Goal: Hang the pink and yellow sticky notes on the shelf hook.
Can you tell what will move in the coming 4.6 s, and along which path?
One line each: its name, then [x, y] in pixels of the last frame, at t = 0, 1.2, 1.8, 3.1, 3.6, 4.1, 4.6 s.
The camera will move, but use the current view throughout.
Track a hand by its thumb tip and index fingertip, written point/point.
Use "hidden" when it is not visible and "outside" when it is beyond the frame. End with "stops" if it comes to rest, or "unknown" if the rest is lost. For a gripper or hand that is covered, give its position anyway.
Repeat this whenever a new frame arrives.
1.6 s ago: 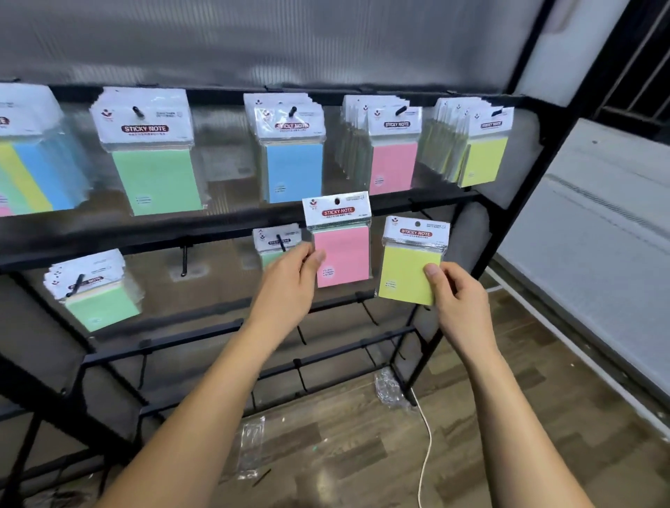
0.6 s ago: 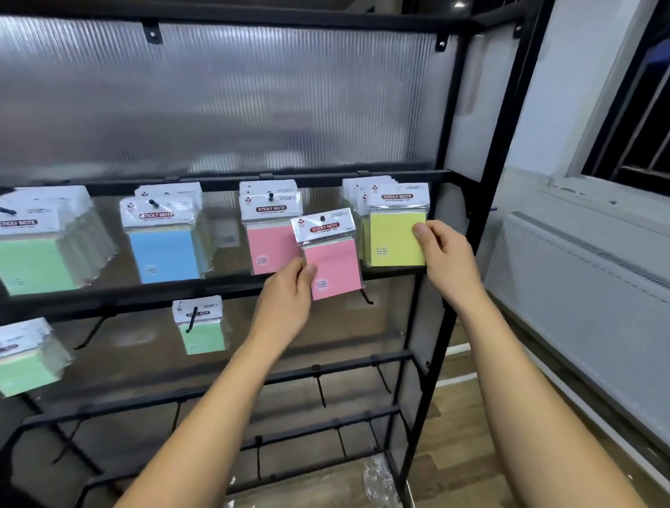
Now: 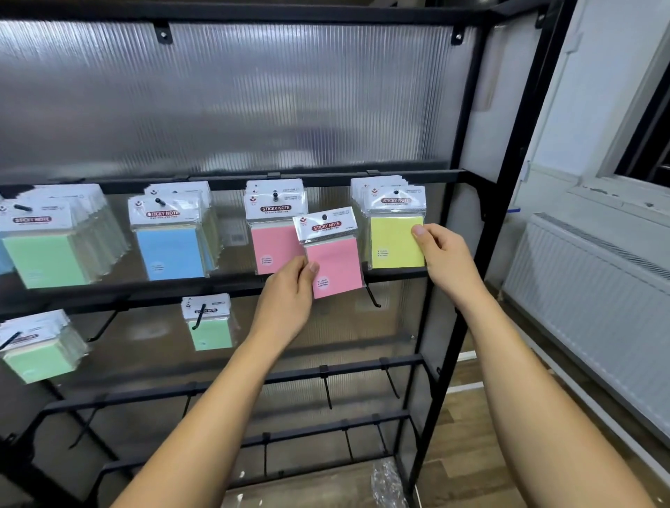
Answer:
pink sticky note pack: [331, 253] [291, 281] [277, 245] [275, 232] stops
left hand: [311, 262]/[308, 285] [269, 293]/[275, 306] [241, 296]/[244, 308] [237, 326]/[236, 333] [184, 364]/[181, 371] [168, 354]/[167, 362] [160, 358]/[158, 366]
right hand: [416, 226]/[414, 250] [305, 290]/[314, 312] [292, 249]/[299, 276] [284, 294]/[280, 317] [217, 355]/[225, 367] [202, 337]/[236, 335] [210, 330]/[222, 341]

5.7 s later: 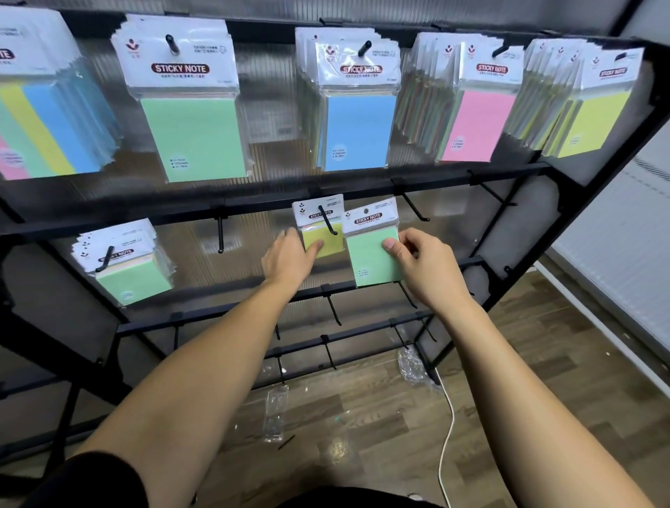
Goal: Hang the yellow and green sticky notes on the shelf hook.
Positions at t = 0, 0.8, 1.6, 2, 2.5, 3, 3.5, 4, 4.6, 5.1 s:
green sticky note pack: [374, 243] [385, 260] [326, 243] [215, 140] [182, 108] [196, 114] [197, 126] stops
yellow sticky note pack: [321, 227] [326, 268] [248, 302] [152, 258] [124, 249] [127, 253] [193, 272] [403, 244] [557, 194] [628, 131]
left hand: [321, 239]/[299, 245] [312, 270]/[303, 289] [220, 313]/[217, 344] [126, 264]/[116, 306] [104, 252]/[85, 292] [107, 256]/[95, 289] [170, 276]/[174, 294] [386, 245]/[380, 260] [546, 194]/[529, 210] [554, 164]/[534, 176]
right hand: [389, 237]/[394, 253] [402, 254]/[410, 276] [358, 236]/[355, 261] [248, 132]/[262, 179] [213, 101]/[226, 151] [216, 107]/[238, 162] [291, 254]/[291, 282] [442, 247]/[436, 255] [573, 197]/[560, 213] [652, 132]/[640, 154]

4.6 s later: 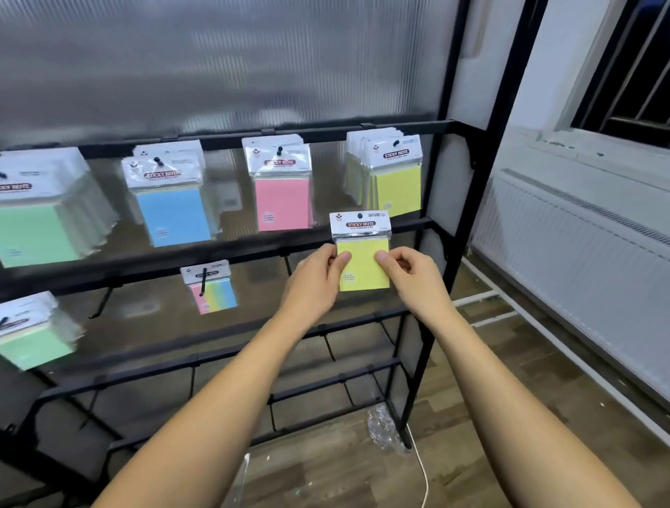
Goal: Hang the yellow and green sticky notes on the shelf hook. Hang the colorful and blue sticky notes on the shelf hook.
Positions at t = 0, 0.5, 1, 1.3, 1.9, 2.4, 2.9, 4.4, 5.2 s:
yellow sticky note pack: [362, 251] [402, 198] [402, 174] [402, 178] [402, 177] [395, 176] stops
multicolor striped sticky note pack: [210, 288] [210, 288] [210, 288] [210, 288] [210, 288] [210, 288] [210, 288] [210, 288] [207, 301]
left hand: [346, 252]/[343, 266] [359, 227]/[349, 237] [354, 224]/[344, 232] [360, 225]/[351, 232] [380, 174]/[365, 192] [374, 162]/[364, 181] [371, 207]/[359, 222] [183, 321]/[179, 326] [170, 328]/[166, 334]
right hand: [379, 253]/[379, 267] [423, 198]/[420, 215] [424, 169]/[420, 190] [424, 174]/[417, 195] [427, 161]/[430, 178] [412, 158]/[418, 173] [409, 201]/[416, 219] [216, 301]/[240, 298] [217, 301]/[227, 313]

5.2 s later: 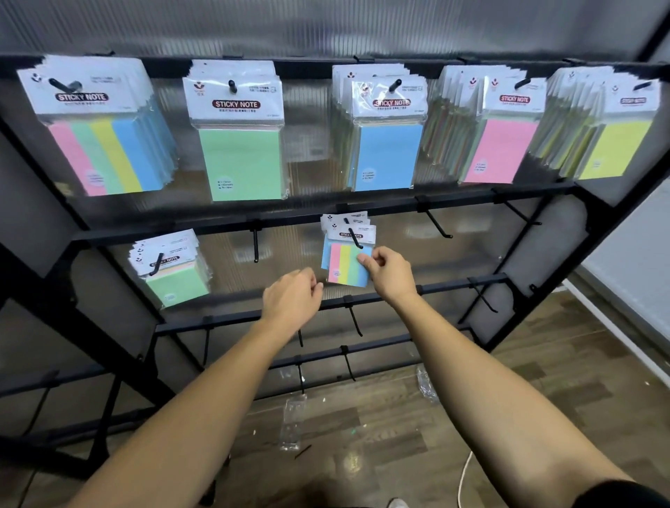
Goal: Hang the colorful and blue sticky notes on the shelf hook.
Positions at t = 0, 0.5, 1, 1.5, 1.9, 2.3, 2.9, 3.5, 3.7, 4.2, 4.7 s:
multicolor striped sticky note pack: [350, 255] [361, 282] [393, 266] [393, 245] [390, 254] [398, 278] [354, 285] [230, 277] [181, 230] [53, 145] [82, 145]
blue sticky note pack: [329, 246] [329, 246] [329, 246] [349, 232] [347, 238] [343, 282] [280, 317] [127, 358] [30, 335] outside outside
left hand: [317, 279]/[312, 285] [312, 306]/[306, 312] [331, 273]/[319, 266] [343, 245]/[329, 248] [344, 250]/[334, 262] [343, 273]/[335, 287] [290, 289]/[281, 309] [159, 314]/[154, 346] [117, 285]/[108, 323] [26, 258]/[7, 298] [25, 258]/[11, 295]
right hand: [360, 255]/[370, 269] [378, 281]/[378, 294] [411, 265]/[411, 276] [408, 242]/[410, 254] [404, 251]/[408, 265] [415, 275]/[416, 287] [372, 280]/[372, 292] [252, 271]/[262, 292] [205, 224]/[223, 248] [79, 135]/[95, 172] [99, 132]/[128, 170]

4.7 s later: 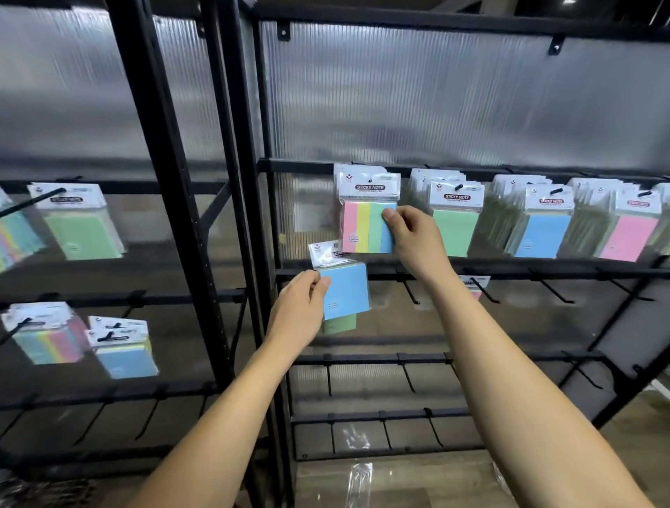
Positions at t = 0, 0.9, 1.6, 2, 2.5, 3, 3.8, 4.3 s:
blue sticky note pack: [341, 280] [345, 299] [519, 307] [582, 295] [579, 240] [560, 223] [563, 221] [547, 222]
left hand: [324, 276]/[320, 298] [328, 295]/[327, 313] [501, 303]/[497, 314] [556, 294]/[546, 308] [529, 299]/[517, 304] [525, 293]/[519, 299] [527, 295]/[524, 301] [510, 308]/[504, 313]
right hand: [388, 208]/[387, 230] [387, 272]/[383, 293] [540, 309]/[533, 322] [602, 294]/[598, 313] [599, 240]/[601, 261] [581, 221]/[598, 245] [588, 215]/[611, 241] [558, 266]/[556, 285]

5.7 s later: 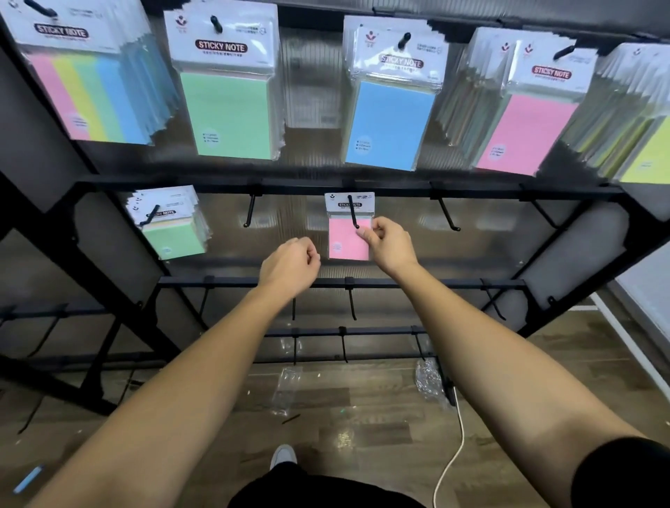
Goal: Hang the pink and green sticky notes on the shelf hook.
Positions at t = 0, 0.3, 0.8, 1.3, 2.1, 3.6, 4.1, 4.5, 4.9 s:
pink sticky note pack: [350, 227] [357, 255] [285, 261] [209, 239] [188, 260] [559, 161] [557, 111] [555, 112] [543, 117]
green sticky note pack: [170, 227] [170, 227] [170, 227] [170, 227] [157, 249] [443, 205] [445, 207] [447, 203] [444, 209]
left hand: [313, 251]/[313, 257] [309, 284]/[310, 291] [232, 302]/[231, 312] [159, 257]/[138, 252] [159, 254]/[139, 280] [428, 207]/[426, 216] [435, 213]/[430, 215] [439, 210]/[432, 213] [436, 216]/[428, 217]
right hand: [359, 227]/[366, 238] [373, 245]/[382, 266] [302, 255]/[307, 267] [221, 232]/[237, 249] [209, 258]/[219, 274] [588, 163]/[567, 187] [591, 107]/[563, 137] [590, 107]/[563, 146] [568, 134]/[553, 174]

